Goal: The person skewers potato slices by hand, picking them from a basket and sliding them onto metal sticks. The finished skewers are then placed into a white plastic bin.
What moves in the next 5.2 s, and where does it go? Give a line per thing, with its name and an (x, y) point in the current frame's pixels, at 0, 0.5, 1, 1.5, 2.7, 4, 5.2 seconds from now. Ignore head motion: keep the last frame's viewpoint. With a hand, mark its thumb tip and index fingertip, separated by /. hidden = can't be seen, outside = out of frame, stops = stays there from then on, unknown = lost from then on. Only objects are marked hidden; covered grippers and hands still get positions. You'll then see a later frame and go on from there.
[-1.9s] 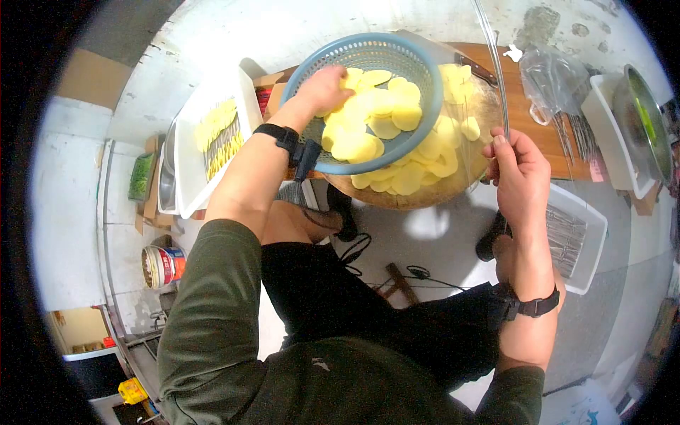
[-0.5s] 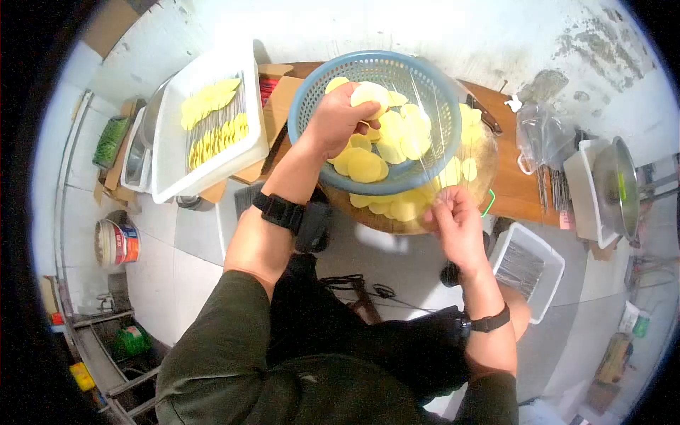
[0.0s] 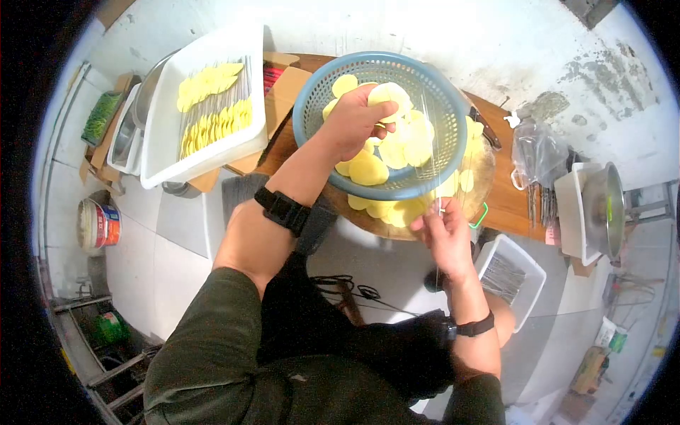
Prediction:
bunch of metal skewers: (438, 186) (444, 184) (436, 187) (431, 188) (435, 186) (502, 179) (441, 184)
round potato slice: (389, 101) (375, 85) (374, 85) (373, 85) (389, 98) (487, 135) (417, 153)
left hand: (397, 101)/(400, 98) (383, 84)/(387, 81) (381, 85)/(387, 82) (380, 86)/(385, 83) (396, 96)/(395, 90) (367, 98)/(355, 89) (376, 89)/(378, 82)
right hand: (429, 207)/(428, 209) (437, 210)/(433, 203) (432, 213)/(427, 207) (428, 215)/(424, 210) (421, 217)/(418, 211) (487, 197)/(483, 191) (430, 210)/(425, 206)

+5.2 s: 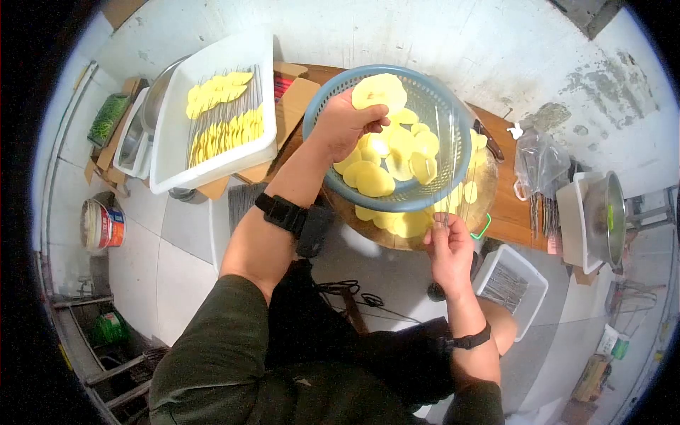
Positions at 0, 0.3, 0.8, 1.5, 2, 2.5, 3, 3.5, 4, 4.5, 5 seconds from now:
round potato slice: (423, 167) (419, 172) (419, 171) (421, 169) (413, 171) (413, 171) (412, 173) (406, 172) (405, 170) (413, 162) (417, 160)
large potato slice with a hole: (379, 93) (380, 94) (387, 108) (379, 92) (379, 94) (381, 95) (377, 94) (385, 102) (395, 111) (410, 126) (412, 124)
left hand: (385, 104)/(386, 98) (384, 99)/(384, 94) (380, 103)/(375, 96) (384, 97)/(388, 91) (379, 90)/(387, 91) (384, 96)/(389, 92) (384, 96)/(386, 92) (394, 108)/(394, 104) (401, 108)/(398, 98) (416, 125)/(409, 110) (420, 133)/(424, 123)
right hand: (435, 222)/(430, 217) (434, 225)/(430, 221) (434, 225)/(430, 220) (437, 222)/(432, 219) (432, 224)/(428, 220) (432, 224)/(427, 219) (433, 225)/(427, 221) (426, 225)/(422, 220) (420, 224)/(417, 219) (426, 217)/(421, 213) (431, 212)/(427, 208)

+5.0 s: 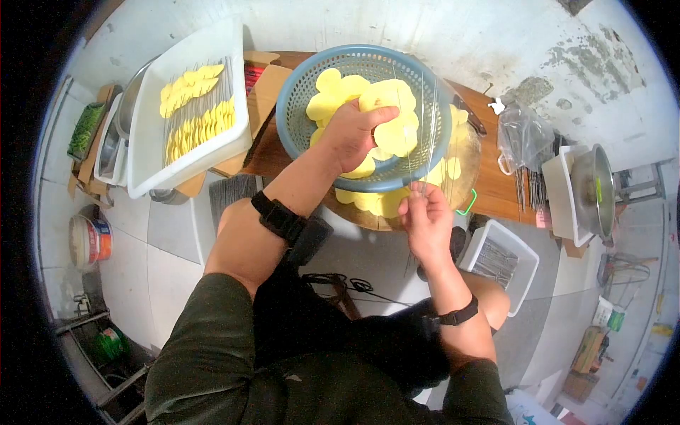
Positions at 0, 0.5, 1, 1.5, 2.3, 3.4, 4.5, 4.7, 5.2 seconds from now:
bunch of metal skewers: (424, 167) (421, 164) (419, 164) (424, 160) (427, 160) (415, 190) (412, 178) stops
round potato slice: (395, 137) (394, 136) (392, 133) (397, 131) (392, 114) (375, 93) (381, 97) stops
large potato slice with a hole: (388, 100) (382, 96) (382, 94) (385, 93) (384, 79) (359, 58) (365, 61) stops
left hand: (396, 108)/(400, 99) (394, 112)/(398, 102) (391, 116)/(397, 99) (393, 109)/(393, 103) (380, 99)/(382, 101) (363, 76)/(366, 69) (372, 80)/(376, 68) stops
right hand: (413, 190)/(409, 186) (412, 185)/(406, 181) (407, 181)/(401, 180) (414, 176)/(406, 174) (420, 184)/(415, 180) (409, 211)/(406, 214) (406, 203)/(406, 197) stops

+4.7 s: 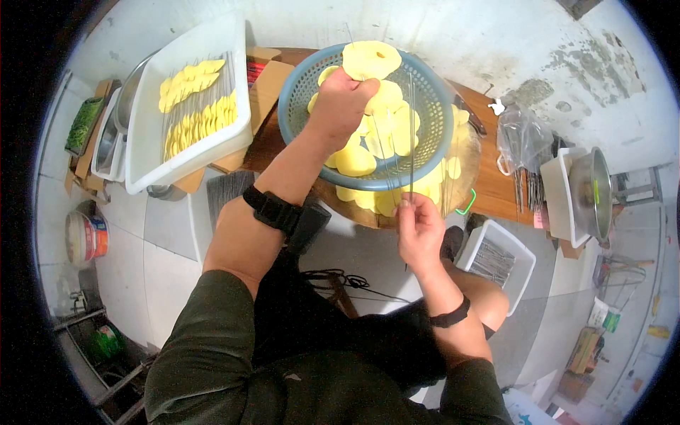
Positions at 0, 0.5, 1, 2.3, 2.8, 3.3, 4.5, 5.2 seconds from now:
bunch of metal skewers: (411, 176) (414, 175) (410, 174) (415, 170) (415, 167) (411, 166) (408, 159) (405, 160)
round potato slice: (386, 97) (384, 98) (383, 97) (398, 114) hidden hidden hidden hidden
large potato slice with a hole: (371, 60) (370, 62) (368, 63) (386, 74) (386, 87) (381, 86) stops
left hand: (377, 79)/(382, 67) (377, 81)/(384, 68) (375, 81)/(381, 68) (392, 97)/(396, 83) (374, 72)/(383, 75) (368, 68)/(376, 70) (366, 71)/(373, 75) (361, 71)/(369, 75)
right hand: (405, 202)/(403, 196) (405, 199)/(403, 194) (404, 198)/(403, 195) (407, 191)/(402, 192) (406, 191)/(403, 189) (401, 192)/(399, 188) stops

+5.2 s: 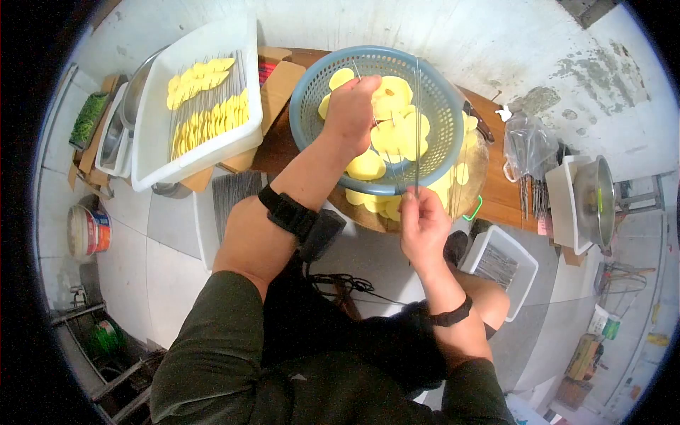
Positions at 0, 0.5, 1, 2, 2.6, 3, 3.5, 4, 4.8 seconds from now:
bunch of metal skewers: (416, 166) (424, 162) (414, 170) (494, 156) (507, 179) (447, 181) (464, 172) (480, 181) (524, 188)
large potato slice with a hole: (391, 95) (407, 116) (397, 98) hidden hidden hidden hidden hidden hidden
oval potato slice: hidden hidden hidden hidden hidden (393, 95) (372, 95) (365, 125) hidden
left hand: (377, 76)/(384, 80) (398, 95)/(404, 101) (384, 82)/(391, 85) (359, 124)/(352, 112) (376, 108)/(365, 107) (395, 99)/(394, 91) (373, 91)/(372, 88) (363, 120)/(361, 112) (380, 111)/(370, 86)
right hand: (409, 194)/(408, 189) (412, 182)/(408, 182) (413, 193)/(414, 188) (487, 165)/(479, 168) (502, 193)/(491, 195) (442, 203)/(438, 199) (456, 191)/(451, 194) (471, 199)/(467, 200) (513, 202)/(509, 201)

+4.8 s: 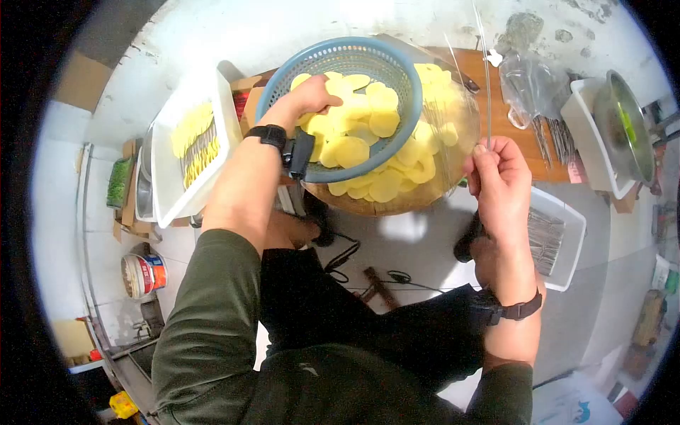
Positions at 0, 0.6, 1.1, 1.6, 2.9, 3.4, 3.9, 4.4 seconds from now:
bunch of metal skewers: (489, 122) (479, 121) (434, 128) (390, 149) (382, 149) (383, 148) (387, 139) (477, 116)
oval potato slice: hidden hidden (310, 86) (313, 86) (311, 87) (320, 91) (353, 113) (449, 96)
left hand: (339, 101)/(327, 81) (328, 103)/(324, 87) (309, 84)/(315, 78) (313, 83)/(321, 77) (313, 84)/(321, 81) (318, 83)/(322, 80) (351, 106)/(354, 107) (331, 105)/(324, 102)
right hand: (479, 144)/(476, 146) (470, 144)/(467, 145) (434, 159)/(432, 159) (390, 168)/(390, 170) (384, 174)/(384, 176) (383, 172)/(382, 173) (385, 165)/(385, 169) (466, 131)/(463, 133)

